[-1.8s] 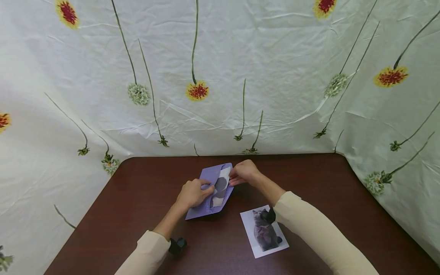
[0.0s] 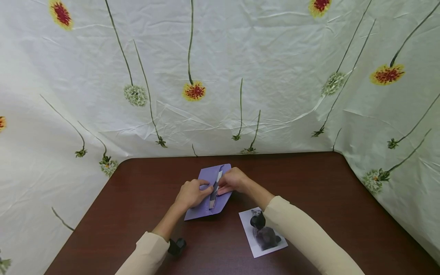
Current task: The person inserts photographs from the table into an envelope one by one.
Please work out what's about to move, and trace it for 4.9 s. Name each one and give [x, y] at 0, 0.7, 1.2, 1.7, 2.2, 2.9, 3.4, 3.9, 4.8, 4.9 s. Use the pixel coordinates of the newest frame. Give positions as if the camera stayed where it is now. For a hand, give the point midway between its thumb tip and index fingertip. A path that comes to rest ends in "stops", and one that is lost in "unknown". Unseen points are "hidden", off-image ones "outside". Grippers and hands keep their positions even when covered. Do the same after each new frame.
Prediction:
right hand: [209, 184] [209, 185] [210, 186] [209, 187] [211, 185] [231, 180] [244, 186] [256, 196] [258, 203] [258, 204]

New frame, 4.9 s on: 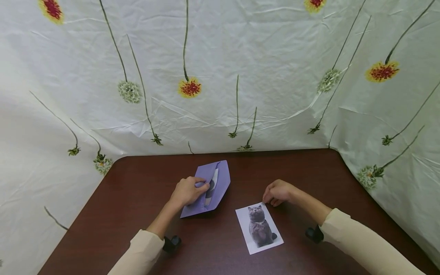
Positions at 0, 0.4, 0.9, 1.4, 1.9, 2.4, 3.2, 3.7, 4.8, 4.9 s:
gray cat photo: [259, 228] [259, 229] [258, 228] [258, 224] [259, 223] [259, 223] [258, 215] [257, 205] [245, 179] [243, 178]
right hand: [254, 201] [255, 204] [254, 204] [253, 199] [251, 198] [253, 200] [253, 190] [254, 183] [248, 163] [247, 162]

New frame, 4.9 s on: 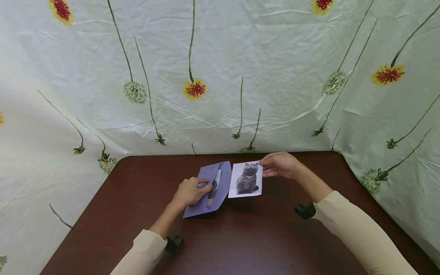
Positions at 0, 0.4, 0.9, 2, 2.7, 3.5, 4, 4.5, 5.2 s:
photo with round gray shapes: [214, 188] [214, 188] [211, 199] hidden hidden hidden hidden hidden hidden
gray cat photo: [246, 180] [237, 176] [230, 181] [219, 185] [216, 187] stops
right hand: [251, 163] [242, 162] [235, 166] [221, 169] [216, 171] [211, 174] [210, 179] stops

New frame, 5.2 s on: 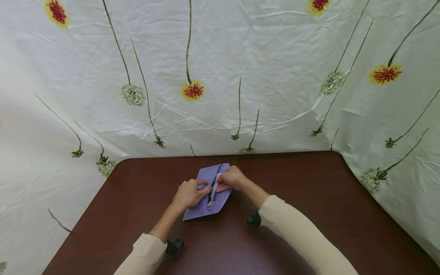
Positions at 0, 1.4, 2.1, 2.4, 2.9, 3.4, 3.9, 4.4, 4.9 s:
purple envelope: [206, 194] [206, 195] [206, 194] [206, 194] [206, 194] [206, 193] [215, 192] [223, 189] [225, 189]
gray cat photo: [214, 190] [214, 191] [215, 191] [214, 191] [213, 190] [213, 189] [221, 187] [229, 185] [231, 185]
left hand: [201, 185] [201, 185] [201, 185] [201, 185] [200, 185] [200, 184] [209, 184] [215, 181] [218, 181]
right hand: [209, 181] [209, 184] [216, 183] [223, 181] [239, 183] [247, 182] [263, 184] [267, 186] [267, 188]

